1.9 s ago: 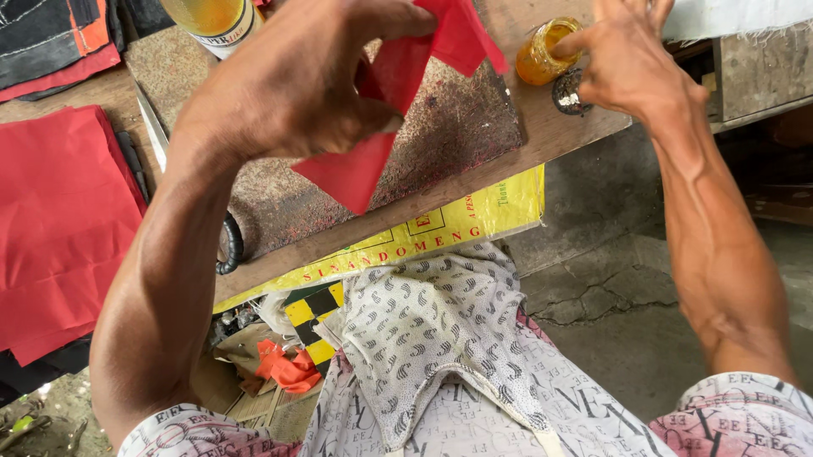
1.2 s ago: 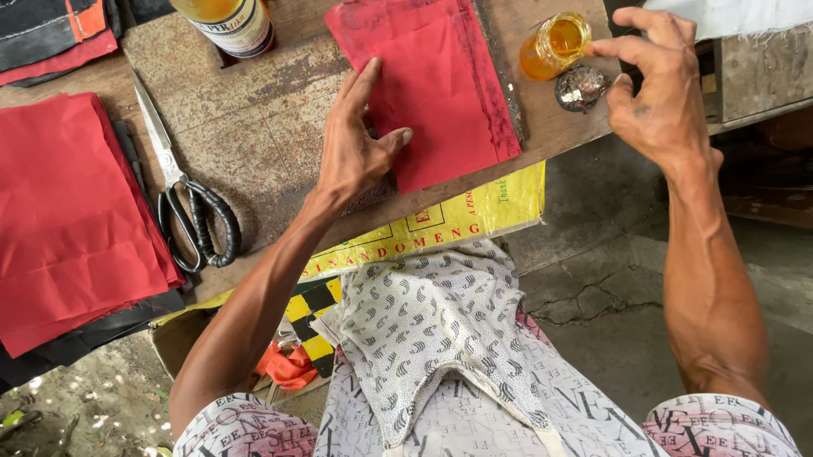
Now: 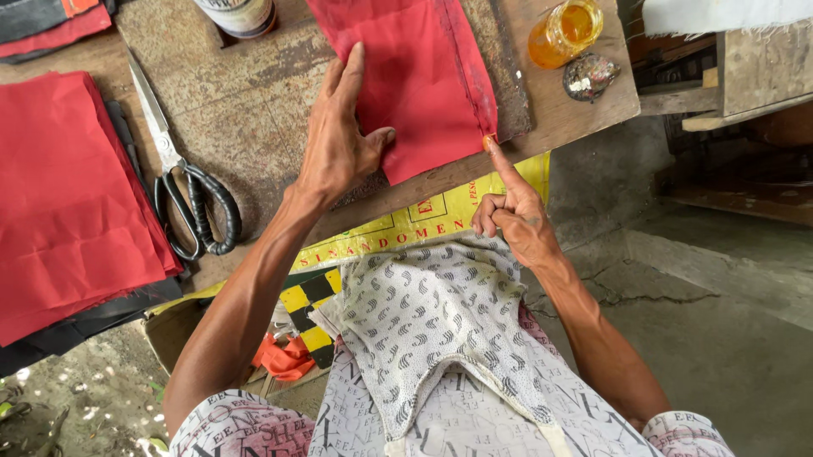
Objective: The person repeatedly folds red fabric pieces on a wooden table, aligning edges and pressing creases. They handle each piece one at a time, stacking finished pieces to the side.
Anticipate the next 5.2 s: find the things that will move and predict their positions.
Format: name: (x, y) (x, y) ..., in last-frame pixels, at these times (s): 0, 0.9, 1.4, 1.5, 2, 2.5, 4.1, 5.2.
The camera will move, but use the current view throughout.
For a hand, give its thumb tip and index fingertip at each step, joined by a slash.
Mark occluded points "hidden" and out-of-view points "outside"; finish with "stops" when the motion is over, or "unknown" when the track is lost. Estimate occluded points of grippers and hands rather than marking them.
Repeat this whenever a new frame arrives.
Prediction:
red fabric piece: (409, 70) (419, 69) (413, 68) (411, 67) (412, 70) (409, 74) (402, 64) outside
left hand: (391, 136)/(351, 43) (382, 129)/(354, 43) (380, 131)/(355, 44) (380, 128)/(355, 42) (381, 128)/(352, 41) (382, 64)/outside outside outside
right hand: (492, 219)/(490, 141) (505, 193)/(546, 116) (485, 214)/(480, 128) (480, 213)/(477, 126) (447, 230)/(404, 170) (506, 194)/(479, 131) (521, 170)/(477, 102) (531, 138)/(586, 72)

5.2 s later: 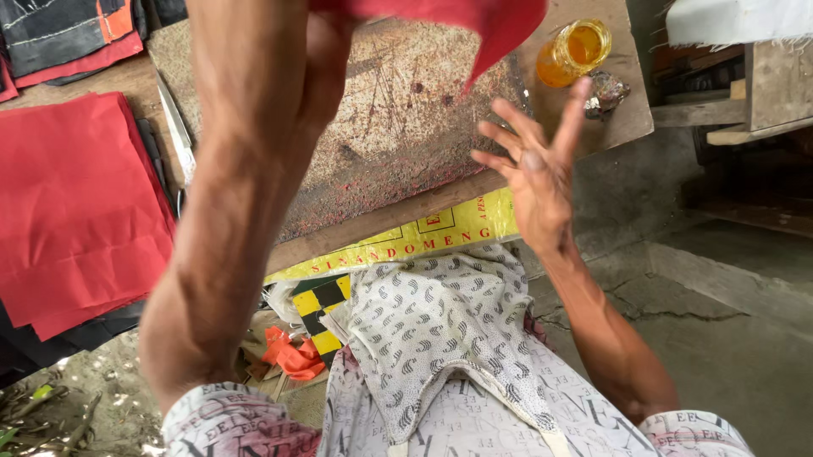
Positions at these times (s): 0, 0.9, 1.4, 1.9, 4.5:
red fabric piece: (451, 15) (427, 80) (432, 107) (422, 107) outside
left hand: outside (359, 131)/(349, 103) (365, 170)/(355, 121) (357, 170)/(344, 119) outside
right hand: (535, 153)/(591, 87) (525, 122)/(577, 94) (535, 150)/(593, 112) (665, 77)/(695, 13) outside

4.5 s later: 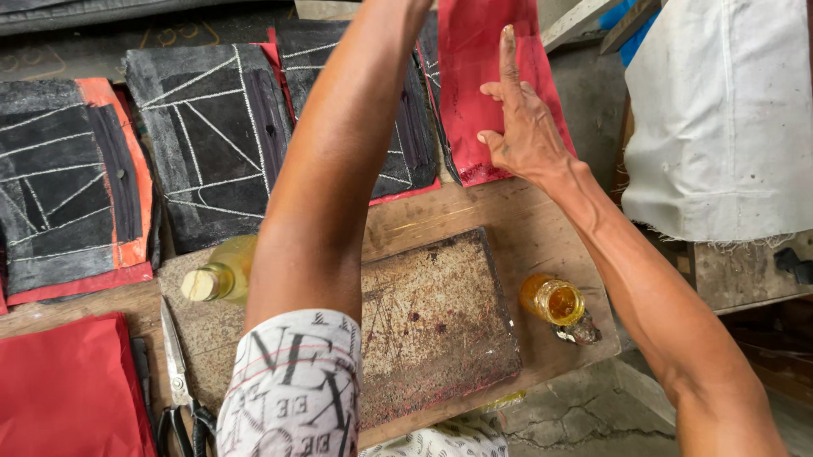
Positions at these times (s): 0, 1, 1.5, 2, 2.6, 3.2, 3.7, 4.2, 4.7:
red fabric piece: (489, 70) (414, 292) (414, 292) (414, 292) (414, 292) (414, 292) hidden hidden hidden
red fabric piece: (61, 400) (61, 400) (96, 393) (104, 386) (349, 348) (419, 301) (430, 299) (442, 296) (441, 292)
left hand: outside outside (126, 431)/(112, 435) (73, 442)/(71, 443) outside (362, 390)/(360, 381) (387, 375)/(378, 326) (401, 379)/(380, 316) (401, 394)/(384, 317)

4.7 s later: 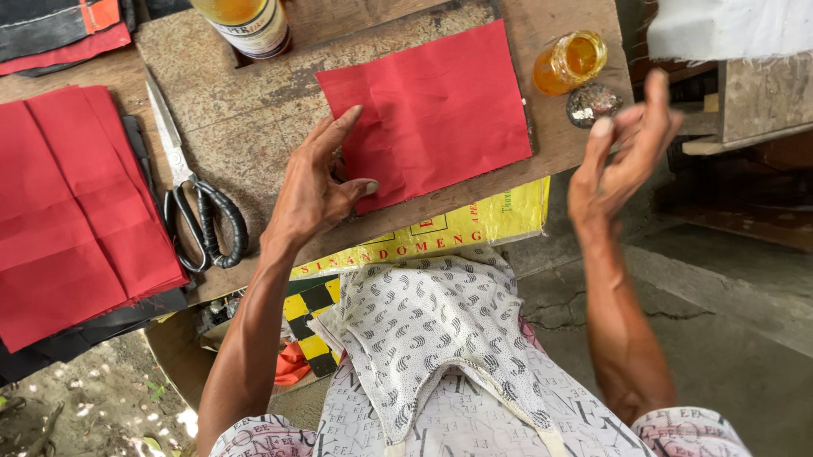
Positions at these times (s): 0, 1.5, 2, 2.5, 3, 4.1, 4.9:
red fabric piece: (429, 117) (425, 112) (434, 117) (436, 120) (430, 123) (441, 121) (442, 137)
left hand: (376, 194)/(356, 109) (366, 185)/(345, 101) (347, 148)/(342, 99) (350, 146)/(343, 97) (350, 146)/(341, 96) (385, 95)/(401, 73) (402, 103)/(423, 103)
right hand: (593, 121)/(642, 87) (509, 220)/(515, 143) (419, 248)/(400, 192) (424, 244)/(397, 187) (434, 253)/(378, 209) (523, 214)/(511, 148) (558, 195)/(523, 164)

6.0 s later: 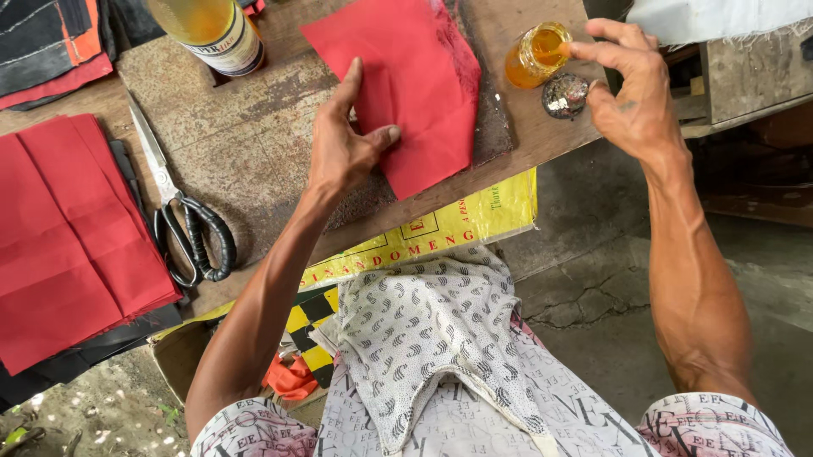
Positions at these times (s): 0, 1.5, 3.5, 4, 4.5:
red fabric piece: (409, 86) (419, 79) (431, 79) (430, 79) (431, 96)
left hand: (399, 128)/(354, 55) (400, 145)/(363, 50) unknown
right hand: (605, 90)/(574, 51) (531, 203)/(527, 133) (526, 214)/(502, 148) (483, 216)/(463, 153) (525, 178)/(563, 121)

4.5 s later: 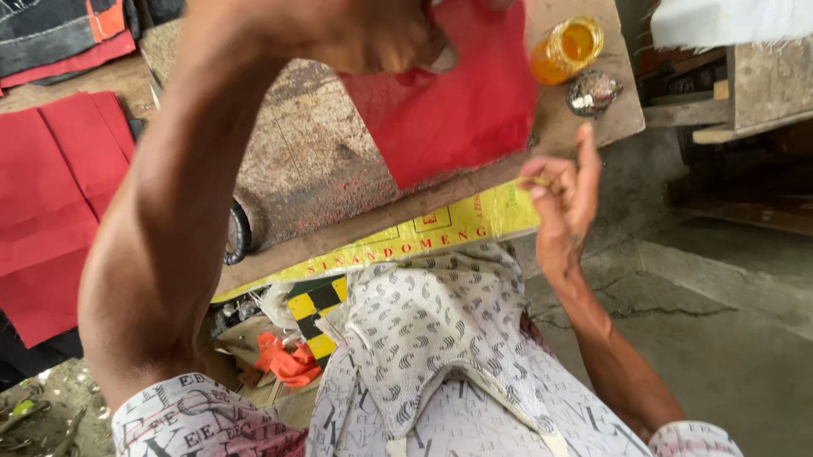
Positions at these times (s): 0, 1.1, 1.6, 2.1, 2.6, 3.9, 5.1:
red fabric piece: (447, 95) (395, 95) (427, 106) (427, 108) (426, 108) (427, 113) (429, 121)
left hand: (402, 50)/outside (344, 152)/(313, 95) (372, 165)/(349, 104) (369, 168)/(347, 107) (369, 171)/(352, 112) (366, 177)/(343, 94) (344, 122)/(314, 66)
right hand: (537, 183)/(580, 126) (505, 112)/(571, 56) (548, 137)/(605, 93) (578, 142)/(626, 97) (618, 86)/(581, 42) (494, 223)/(505, 143) (422, 254)/(374, 201)

